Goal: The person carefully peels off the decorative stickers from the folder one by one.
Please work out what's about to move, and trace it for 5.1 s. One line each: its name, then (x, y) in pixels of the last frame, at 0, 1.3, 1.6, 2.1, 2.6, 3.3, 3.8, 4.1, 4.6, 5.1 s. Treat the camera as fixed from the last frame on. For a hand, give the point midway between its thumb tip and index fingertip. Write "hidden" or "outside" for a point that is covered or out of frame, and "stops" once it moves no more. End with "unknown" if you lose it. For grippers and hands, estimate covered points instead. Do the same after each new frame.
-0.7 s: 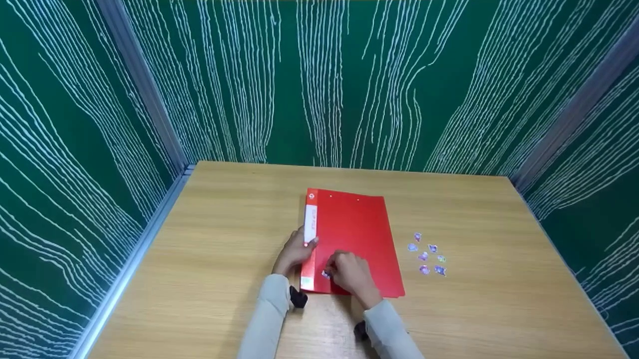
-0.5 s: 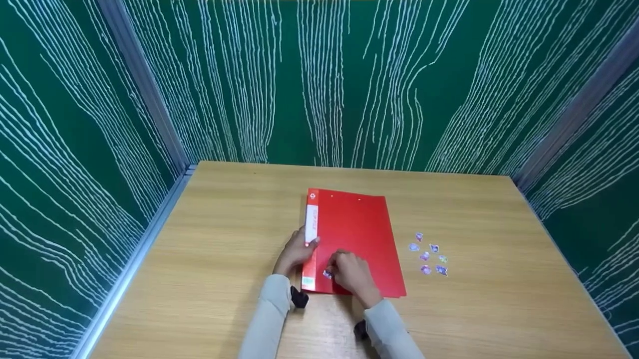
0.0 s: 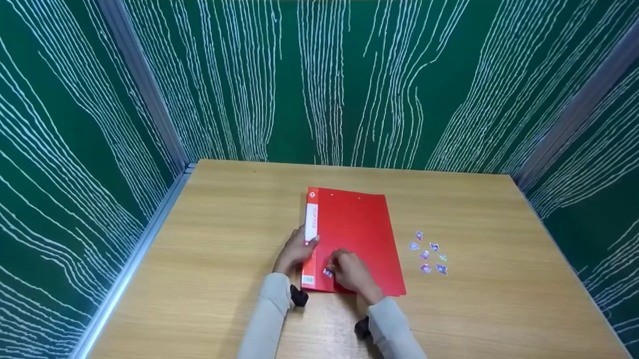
small decorative sticker: (327, 272) (333, 269) (337, 267) (352, 260) (365, 254) (386, 247) (407, 244) (418, 243) (435, 245) (448, 250)
right hand: (342, 267) (348, 264) (351, 263) (366, 256) (381, 251) (401, 243) (421, 237) (433, 240) (452, 237) (464, 244)

